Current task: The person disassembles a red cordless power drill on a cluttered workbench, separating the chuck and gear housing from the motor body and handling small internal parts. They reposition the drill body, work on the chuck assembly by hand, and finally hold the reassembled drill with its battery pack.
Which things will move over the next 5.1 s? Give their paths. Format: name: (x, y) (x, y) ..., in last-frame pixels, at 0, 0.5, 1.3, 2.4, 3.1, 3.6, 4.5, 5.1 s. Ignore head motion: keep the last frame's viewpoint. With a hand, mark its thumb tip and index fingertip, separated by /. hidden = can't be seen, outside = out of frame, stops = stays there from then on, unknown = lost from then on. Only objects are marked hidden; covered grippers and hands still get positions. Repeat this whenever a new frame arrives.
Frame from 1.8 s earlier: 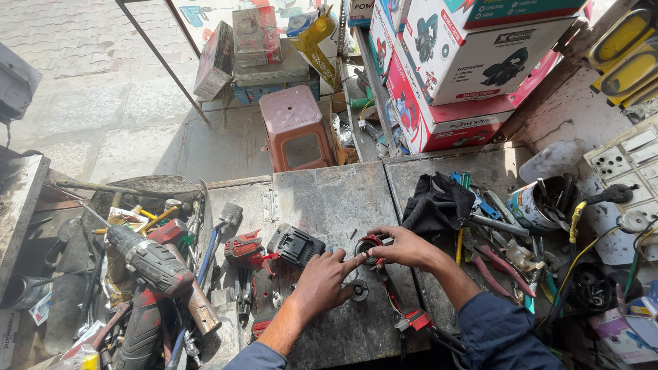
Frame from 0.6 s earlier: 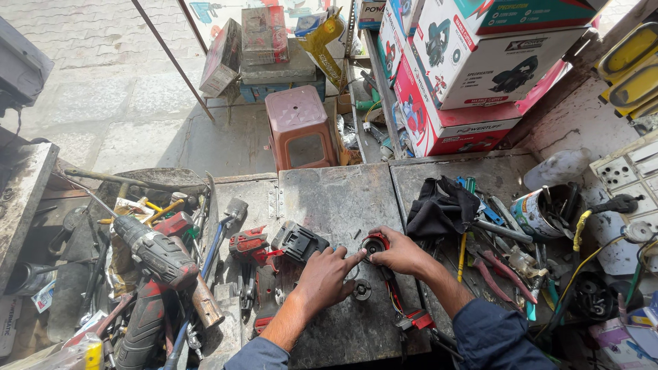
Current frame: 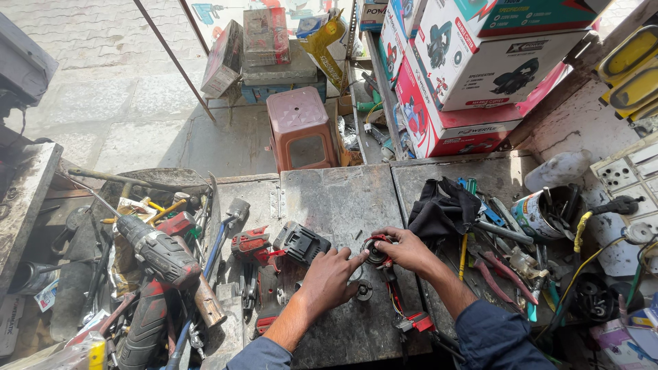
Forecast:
left hand: (354, 287)/(365, 250) (353, 289)/(365, 251) (354, 288)/(364, 251) (357, 284)/(363, 251) (367, 273)/(363, 239) (379, 264)/(375, 236) (369, 257)/(375, 237) (360, 256)/(373, 239)
right hand: (377, 244)/(372, 236) (375, 260)/(372, 237) (383, 254)/(371, 238) (384, 250)/(373, 235) (384, 250)/(380, 239) (390, 246)/(383, 239) (386, 251)/(382, 241) (382, 257)/(379, 243)

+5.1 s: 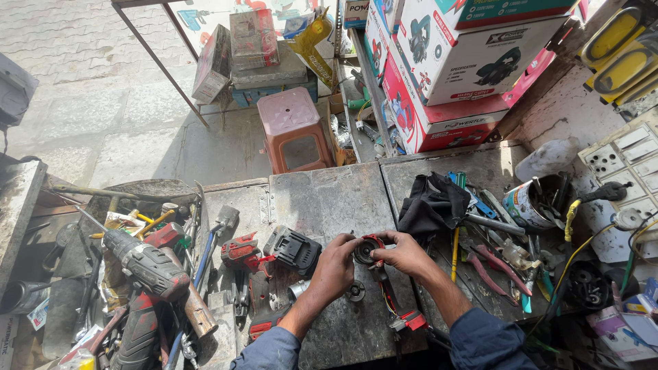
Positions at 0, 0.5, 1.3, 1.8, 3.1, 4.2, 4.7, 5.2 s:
left hand: (349, 257)/(362, 239) (367, 268)/(361, 238) (368, 263)/(360, 240) (369, 264)/(361, 241) (353, 258)/(358, 240) (361, 256)/(358, 242) (360, 253)/(358, 241) (359, 244)/(358, 236)
right hand: (373, 256)/(370, 241) (373, 253)/(371, 238) (375, 252)/(370, 236) (373, 249)/(370, 236) (365, 262)/(368, 254) (367, 277)/(383, 271) (374, 281)/(388, 275) (374, 280)/(384, 276)

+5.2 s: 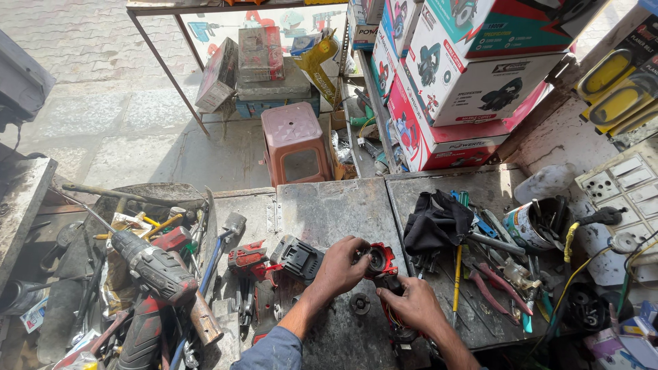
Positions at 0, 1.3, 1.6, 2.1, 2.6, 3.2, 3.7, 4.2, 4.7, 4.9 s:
left hand: (368, 257)/(367, 249) (367, 271)/(371, 247) (367, 274)/(372, 252) (366, 265)/(373, 244) (363, 273)/(366, 247) stops
right hand: (380, 293)/(390, 290) (378, 280)/(377, 288) (379, 278)/(381, 290) (384, 279)/(385, 287) (394, 257)/(397, 246) (389, 257)/(385, 250) stops

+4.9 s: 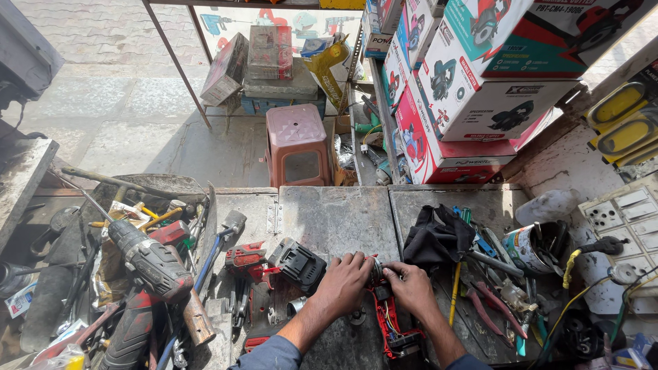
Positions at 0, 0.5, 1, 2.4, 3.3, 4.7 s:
red and black drill housing cover half: (260, 295) (260, 295) (260, 295) (266, 304) (358, 289) (394, 294)
left hand: (358, 289)/(370, 257) (356, 289)/(369, 253) (359, 281)/(370, 252) (240, 270)/(257, 249) (333, 271)/(336, 237) (377, 260)/(367, 235)
right hand: (386, 270)/(385, 265) (390, 273)/(387, 265) (394, 274)/(389, 264) (384, 270)/(380, 268) (382, 271)/(378, 270) (387, 286)/(384, 281)

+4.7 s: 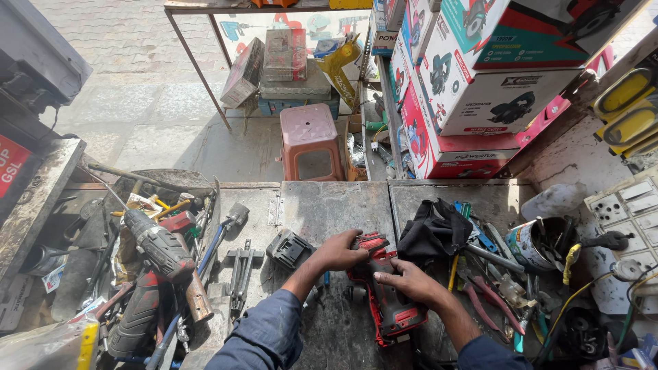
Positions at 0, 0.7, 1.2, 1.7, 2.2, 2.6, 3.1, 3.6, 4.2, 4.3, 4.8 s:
red and black drill housing cover half: (387, 286) (387, 287) (388, 289) (389, 292) (383, 294) stops
left hand: (368, 251)/(361, 228) (372, 253)/(358, 234) (373, 260)/(357, 245) (365, 280)/(358, 251) (360, 284)/(356, 254) (360, 284)/(358, 252) (359, 288)/(354, 259) (359, 285)/(355, 258) (357, 285)/(354, 256) stops
right hand: (377, 277)/(377, 273) (373, 266)/(375, 271) (376, 264)/(372, 271) (372, 273)/(375, 274) (378, 292)/(393, 271) (400, 316)/(408, 305) (404, 320)/(408, 310) (415, 319)/(411, 305) (373, 352)/(424, 313) stops

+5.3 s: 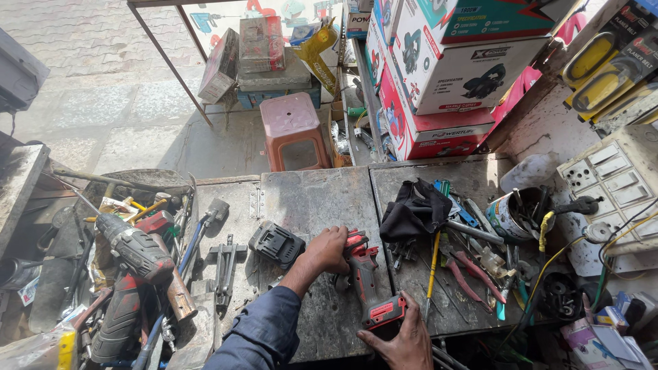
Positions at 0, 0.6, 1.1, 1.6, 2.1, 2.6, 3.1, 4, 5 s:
left hand: (347, 271)/(343, 237) (348, 268)/(343, 236) (350, 266)/(375, 233) (354, 265)/(372, 246) (360, 262)/(372, 246) (359, 282)/(381, 237) (383, 333)/(393, 300) (381, 333)/(391, 299) (376, 333)/(373, 297)
right hand: (363, 332)/(408, 287) (370, 257)/(380, 216) (372, 252)/(372, 223) (388, 300)/(395, 288) (387, 302)/(393, 294) (403, 318)/(402, 295) (403, 313)/(399, 292) stops

